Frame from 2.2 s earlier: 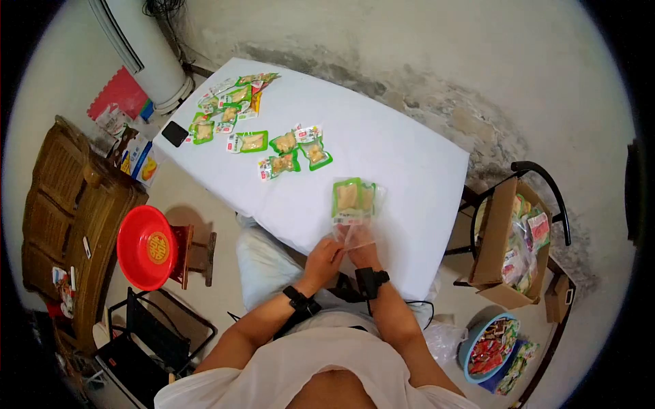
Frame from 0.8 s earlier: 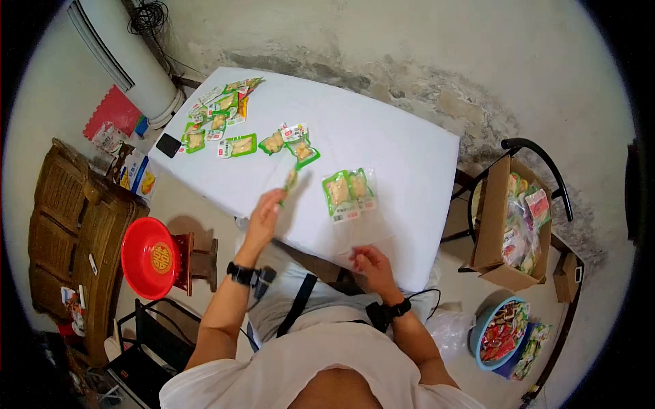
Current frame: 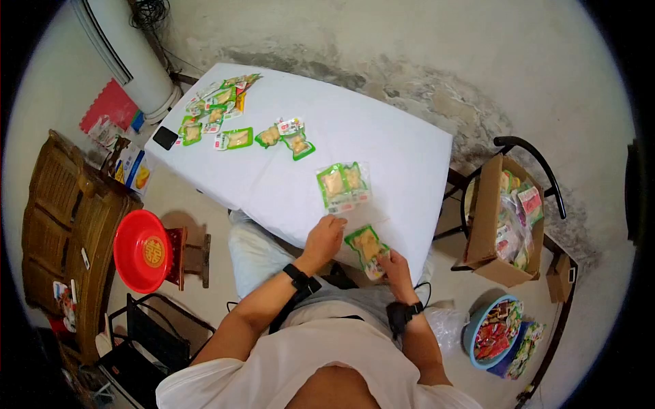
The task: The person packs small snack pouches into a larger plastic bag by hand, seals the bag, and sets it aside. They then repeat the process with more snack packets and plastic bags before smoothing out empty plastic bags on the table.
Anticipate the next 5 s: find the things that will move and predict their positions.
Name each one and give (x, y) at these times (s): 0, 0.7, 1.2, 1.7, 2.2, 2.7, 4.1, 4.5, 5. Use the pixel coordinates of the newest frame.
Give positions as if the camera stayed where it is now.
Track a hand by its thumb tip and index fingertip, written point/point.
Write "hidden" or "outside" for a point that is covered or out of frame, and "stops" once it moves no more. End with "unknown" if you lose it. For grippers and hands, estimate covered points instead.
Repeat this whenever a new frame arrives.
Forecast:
clear zip bag: (349, 202) (343, 198) (338, 195) (339, 188) (342, 194) stops
green snack pouch: (368, 251) (348, 216) (333, 188) (340, 178) (335, 178) (335, 178) (335, 178) (335, 178) hidden
yellow snack pouch: (239, 103) (239, 103) (239, 103) (239, 103) (239, 103) (240, 101) (361, 233) (353, 190) (350, 178)
left hand: (341, 230)/(343, 218) (335, 220)/(340, 210) (339, 228)/(344, 215) (339, 221)/(344, 210) (255, 124)/(246, 116) (247, 115)/(240, 108) (348, 213)/(356, 202) (352, 213)/(360, 202) (355, 222)/(365, 213)
right hand: (379, 255)/(375, 251) (360, 225)/(358, 221) (340, 203)/(341, 198) (346, 193)/(353, 187) (353, 229)/(350, 225) (352, 233)/(348, 232) (367, 238)/(363, 231) (361, 207)/(355, 200) (350, 209)/(348, 201)

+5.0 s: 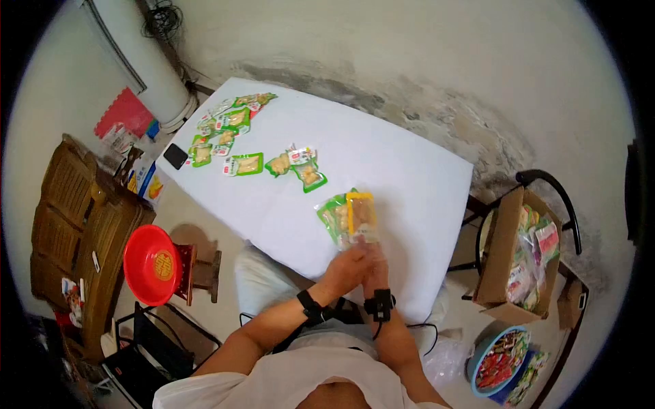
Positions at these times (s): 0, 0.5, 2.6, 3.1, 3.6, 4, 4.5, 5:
clear zip bag: (355, 225) (351, 227) (355, 225) (355, 227) (356, 226) (356, 227) (358, 232) (365, 241)
red snack pouch: hidden hidden hidden hidden hidden hidden (251, 106) (265, 116)
long green snack pouch: (244, 164) (244, 164) (244, 164) (249, 160) (255, 172) stops
left hand: (364, 264)/(374, 256) (362, 263)/(373, 253) (256, 195)/(255, 190) (237, 165)/(239, 163) (244, 181)/(249, 182) (226, 161)/(227, 162) (259, 123)/(247, 108) (265, 120)/(257, 110)
right hand: (359, 249)/(358, 240) (370, 234)/(358, 224) (343, 261)/(340, 247) (341, 265)/(341, 254) (342, 265)/(339, 253) (342, 264)/(340, 250) (345, 263)/(343, 253) (345, 276)/(346, 265)

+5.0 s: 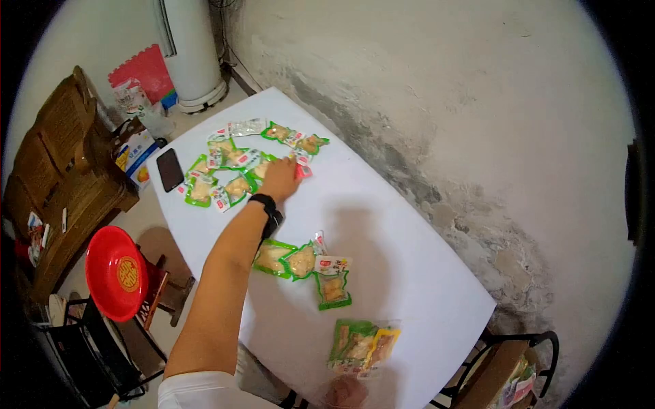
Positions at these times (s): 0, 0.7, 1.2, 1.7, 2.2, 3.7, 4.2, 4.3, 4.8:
clear zip bag: (360, 360) (357, 358) (365, 385) (359, 379) (361, 373) stops
yellow snack pouch: (381, 350) (378, 352) (383, 380) (382, 375) (382, 369) stops
red snack pouch: (301, 171) (297, 251) (341, 400) outside (351, 373) (350, 365) stops
green snack pouch: (333, 284) (333, 284) (333, 284) (333, 284) (333, 284) (333, 284) (327, 306) (330, 343) outside
left hand: (299, 177)/(293, 158) (274, 232)/(286, 230) (326, 391)/(337, 383) (332, 402)/(345, 394) (336, 402)/(350, 399) (323, 311)/(322, 302) (309, 316)/(311, 305) (303, 351)/(307, 340) outside
right hand: (328, 392)/(333, 381) (335, 387)/(337, 381) outside outside (352, 390)/(348, 378) (353, 405)/(347, 400) outside outside outside

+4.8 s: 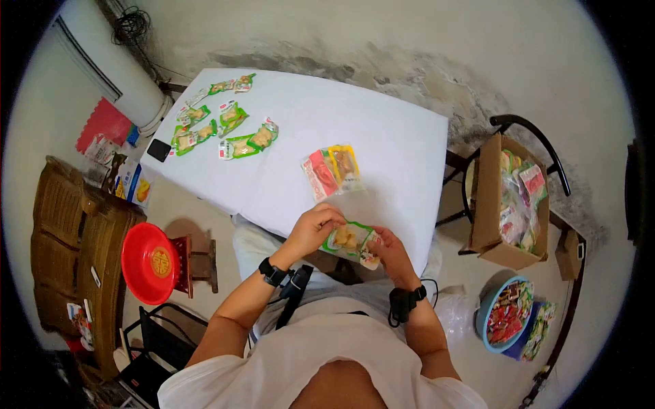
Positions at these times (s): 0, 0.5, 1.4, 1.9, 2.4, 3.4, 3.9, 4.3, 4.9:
clear zip bag: (337, 182) (339, 180) (338, 177) (339, 176) (329, 176) (329, 182) (333, 183) (347, 178) (342, 217)
yellow snack pouch: (345, 167) (345, 167) (345, 167) (345, 167) (345, 167) (345, 167) (345, 167) (350, 188) (358, 224)
red snack pouch: (319, 175) (319, 175) (319, 175) (319, 175) (319, 175) (319, 175) (319, 175) (322, 187) (328, 209)
green snack pouch: (350, 242) (364, 237) (348, 210) (349, 215) (348, 204) (258, 164) (238, 141) stops
left hand: (333, 223)/(342, 220) (334, 212)/(338, 188) (332, 197)/(335, 182) (331, 198)/(335, 183) (333, 202)/(335, 186) (254, 160)/(259, 158) (322, 233)/(325, 200) (314, 171)/(319, 162) (318, 187)/(323, 168)
right hand: (368, 241)/(366, 226) (381, 240)/(380, 234) (358, 217)/(357, 210) (361, 220)/(358, 214) (360, 213)/(357, 208) (368, 218)/(374, 195) (361, 212)/(360, 205) (378, 168)/(372, 163) (381, 182)/(386, 183)

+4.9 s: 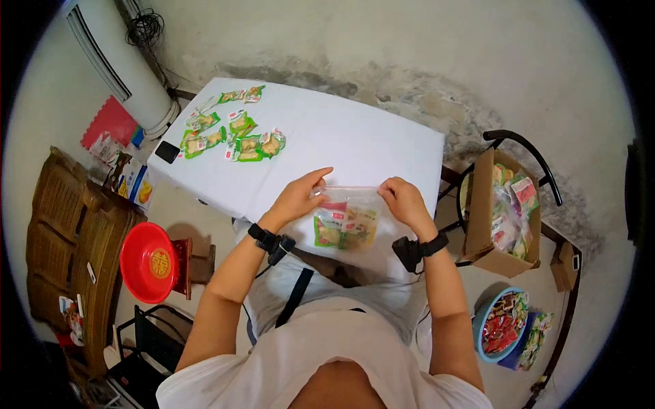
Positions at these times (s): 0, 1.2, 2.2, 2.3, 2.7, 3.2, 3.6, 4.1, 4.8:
clear zip bag: (346, 218) (356, 209) (353, 208) (352, 208) (350, 214) (349, 214) (356, 212) (403, 218) (524, 176)
red snack pouch: (332, 213) hidden hidden hidden hidden hidden hidden (396, 212) (522, 180)
left hand: (324, 190)/(330, 173) (348, 201)/(347, 191) (349, 190)/(351, 177) (348, 191)/(351, 180) (352, 195)/(350, 190) (327, 199)/(324, 197) (335, 197)/(335, 195) (391, 190)/(391, 189) (441, 192)/(446, 185)
right hand: (381, 188)/(385, 190) (386, 184)/(386, 188) (369, 184)/(369, 185) (368, 183)/(368, 183) (364, 191)/(369, 191) (374, 197)/(378, 201) (385, 193)/(386, 193) (430, 194)/(430, 191) (543, 148)/(538, 146)

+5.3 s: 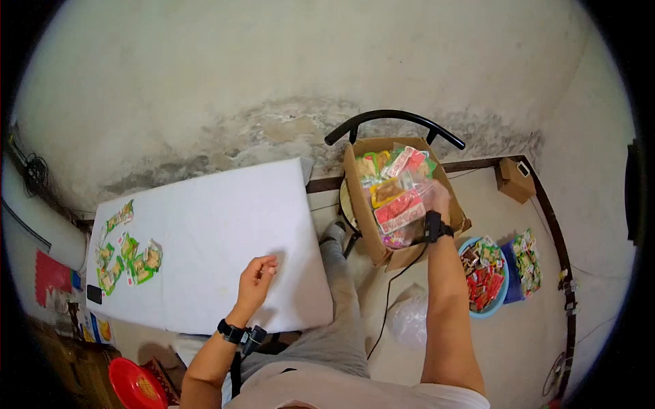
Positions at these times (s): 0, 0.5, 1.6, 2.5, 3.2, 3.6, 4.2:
large clear plastic bag: (409, 321) (409, 321) (423, 309) (440, 301) (193, 229) (210, 246) (203, 257)
left hand: (271, 267)/(273, 257) (278, 273)/(277, 263) (278, 306)/(279, 298) (274, 314)/(276, 306) (243, 304)/(239, 287) (214, 290)/(212, 278) (221, 303)/(217, 287)
right hand: (427, 178)/(425, 178) (412, 192)/(411, 192) (446, 297)/(451, 295) (495, 279)/(499, 278) (261, 78)/(256, 73) (243, 311)/(228, 301) (211, 253)/(200, 223)

